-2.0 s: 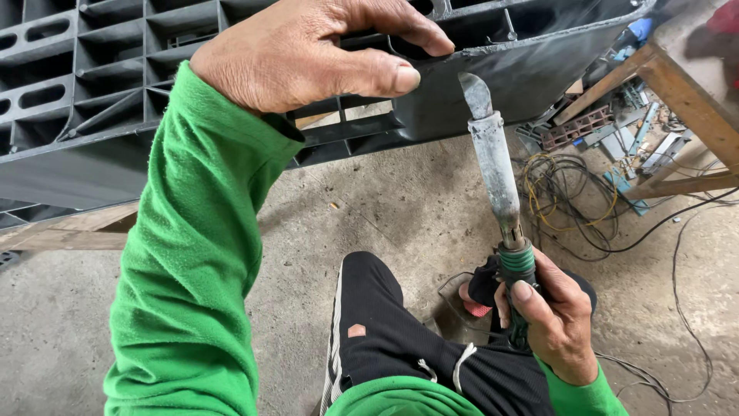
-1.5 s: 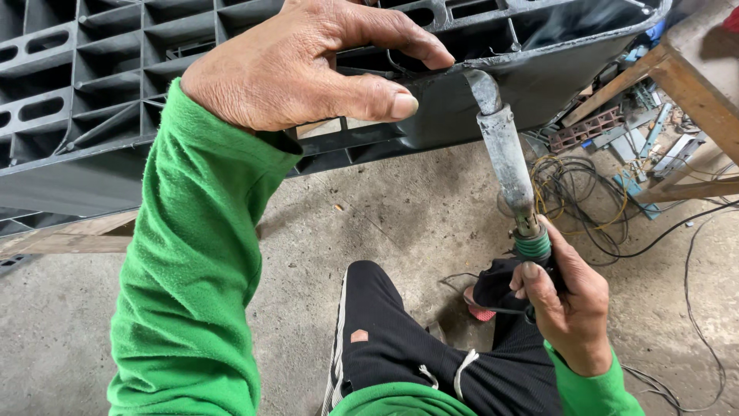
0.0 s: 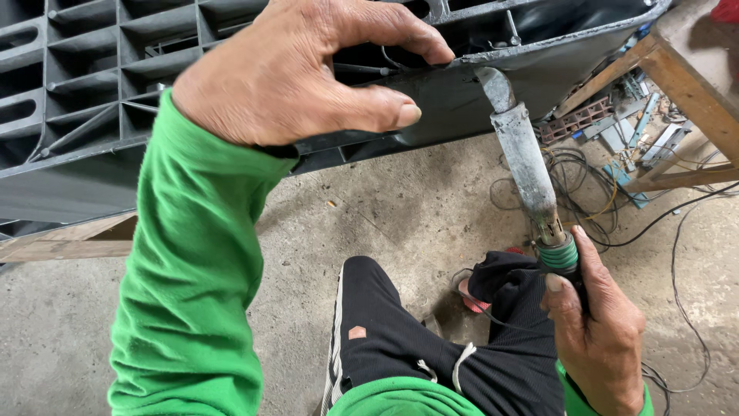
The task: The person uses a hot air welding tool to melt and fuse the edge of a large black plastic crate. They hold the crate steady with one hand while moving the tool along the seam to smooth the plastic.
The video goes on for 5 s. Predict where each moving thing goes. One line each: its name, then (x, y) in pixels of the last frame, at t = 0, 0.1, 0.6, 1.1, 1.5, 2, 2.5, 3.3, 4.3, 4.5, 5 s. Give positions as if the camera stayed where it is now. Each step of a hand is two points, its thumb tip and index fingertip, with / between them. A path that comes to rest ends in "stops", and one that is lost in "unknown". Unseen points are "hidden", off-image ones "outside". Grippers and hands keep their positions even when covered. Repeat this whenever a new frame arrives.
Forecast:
green-handled plastic welding iron: (540, 208) (538, 207) (533, 212) (528, 211) (531, 210) (539, 211) (547, 208) (501, 225) (498, 227) (501, 226) (503, 226)
left hand: (403, 123)/(431, 58) (411, 126)/(435, 58) (404, 156)/(425, 74) (415, 158)/(431, 73) (411, 156)/(428, 71) (414, 158)/(432, 75) (413, 150)/(432, 69) (420, 151)/(442, 73) (434, 154)/(458, 67) (451, 147)/(486, 68) (446, 145)/(480, 65)
right hand: (557, 278)/(581, 230) (551, 279)/(574, 232) (549, 276)/(557, 235) (545, 273)/(552, 229) (546, 276)/(555, 233) (552, 276)/(563, 236) (564, 271)/(581, 228) (517, 291)/(513, 251) (508, 294)/(505, 251) (510, 293)/(510, 251) (509, 290)/(514, 248)

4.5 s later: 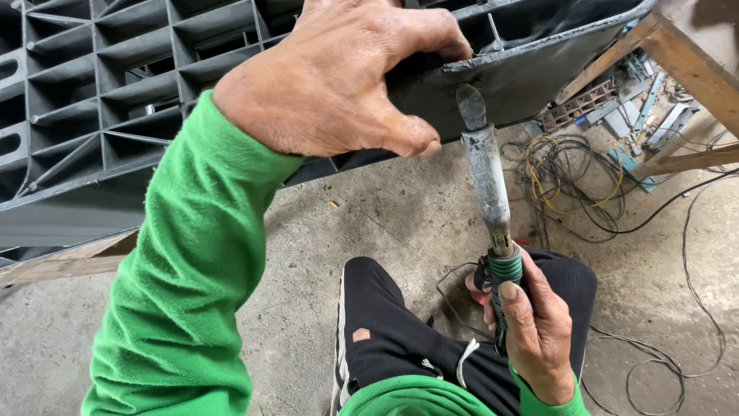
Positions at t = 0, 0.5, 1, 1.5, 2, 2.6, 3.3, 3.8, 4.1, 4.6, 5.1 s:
green-handled plastic welding iron: (497, 220) (499, 219) (503, 214) (504, 211) (517, 213) (524, 208) (496, 224) (503, 227) (508, 227) (497, 224) (507, 224)
left hand: (428, 146)/(458, 59) (421, 145)/(452, 57) (429, 150)/(457, 58) (425, 152)/(451, 64) (429, 149)/(449, 65) (425, 156)/(449, 64) (428, 160)/(454, 66) (361, 168)/(347, 153) (444, 154)/(374, 111) (439, 156)/(370, 115) (440, 156)/(372, 116)
right hand: (508, 289)/(507, 244) (507, 285)/(511, 241) (513, 281)/(518, 239) (512, 278)/(520, 235) (521, 277)/(528, 238) (530, 265)/(546, 223) (516, 297)/(508, 251) (511, 293)/(509, 255) (509, 294)/(513, 255) (497, 294)/(506, 257) (495, 294)/(514, 256)

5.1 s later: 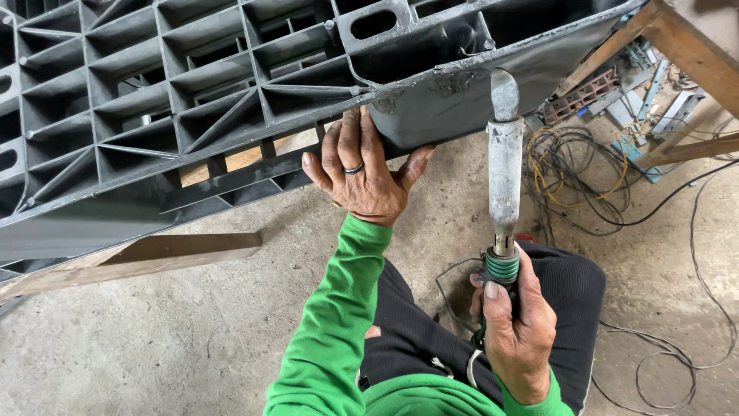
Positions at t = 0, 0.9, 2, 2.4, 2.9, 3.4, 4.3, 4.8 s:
green-handled plastic welding iron: (503, 215) (495, 215) (494, 220) (486, 221) (514, 212) (539, 201) (548, 197) (507, 205)
right hand: (493, 287)/(511, 247) (487, 285)/(505, 245) (493, 289)/(502, 249) (497, 289)/(502, 246) (527, 284)/(532, 241) (554, 262)/(579, 220) (563, 249)/(585, 208) (531, 265)/(533, 222)

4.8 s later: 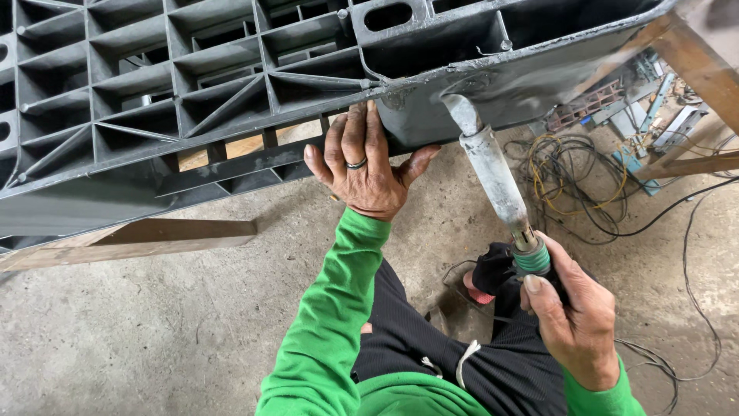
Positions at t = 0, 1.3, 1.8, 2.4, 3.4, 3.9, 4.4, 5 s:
green-handled plastic welding iron: (514, 215) (531, 220) (529, 214) (539, 207) (493, 219) (506, 202) (506, 207) (502, 211)
right hand: (534, 277)/(539, 234) (542, 289)/(547, 247) (540, 277)/(545, 236) (551, 268)/(561, 226) (518, 277)/(523, 231) (533, 258)/(549, 217) (539, 260)/(554, 216) (533, 272)/(550, 225)

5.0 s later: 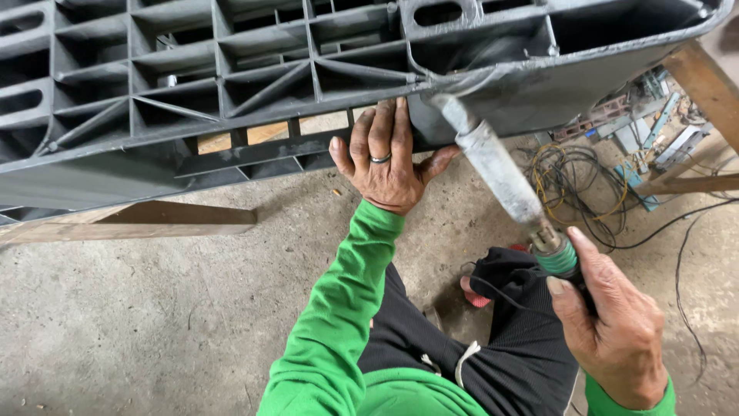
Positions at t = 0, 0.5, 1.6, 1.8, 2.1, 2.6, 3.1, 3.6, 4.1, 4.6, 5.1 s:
green-handled plastic welding iron: (529, 213) (514, 228) (486, 241) (485, 236) (485, 238) (489, 240) (516, 241) (512, 227) (527, 204) (532, 211) (530, 210)
left hand: (461, 148)/(399, 99) (453, 144)/(393, 98) (446, 138)/(391, 94) (446, 137)/(391, 95) (448, 138)/(392, 96) (448, 140)/(396, 95) (450, 141)/(395, 97) (456, 144)/(395, 97) stops
right hand: (556, 273)/(577, 228) (537, 295)/(562, 245) (494, 328)/(532, 280) (495, 329)/(529, 284) (492, 325)/(529, 282) (496, 323)/(534, 280) (530, 328)/(568, 282) (526, 293)/(524, 252) (537, 267)/(542, 229) (545, 275)/(541, 238) (542, 272)/(538, 235)

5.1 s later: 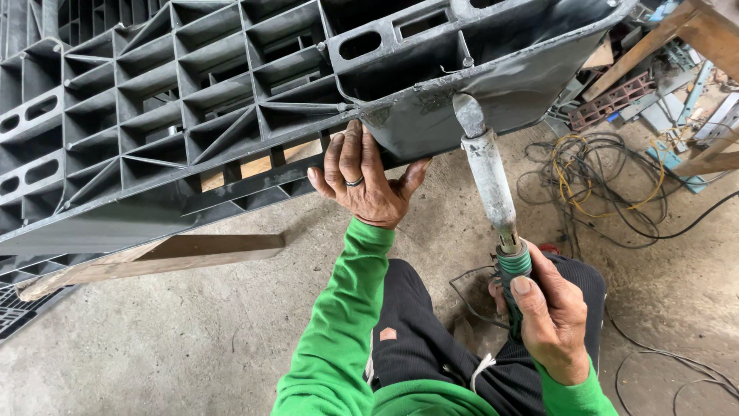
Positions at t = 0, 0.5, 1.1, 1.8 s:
green-handled plastic welding iron: (503, 217) (499, 219) (520, 209) (572, 223)
left hand: (426, 163)/(365, 129) (426, 164)/(366, 128) (427, 162)/(366, 129) (397, 166)/(349, 145)
right hand: (518, 280)/(515, 242) (522, 281)/(516, 239) (537, 266)/(552, 227) (609, 278)/(588, 233)

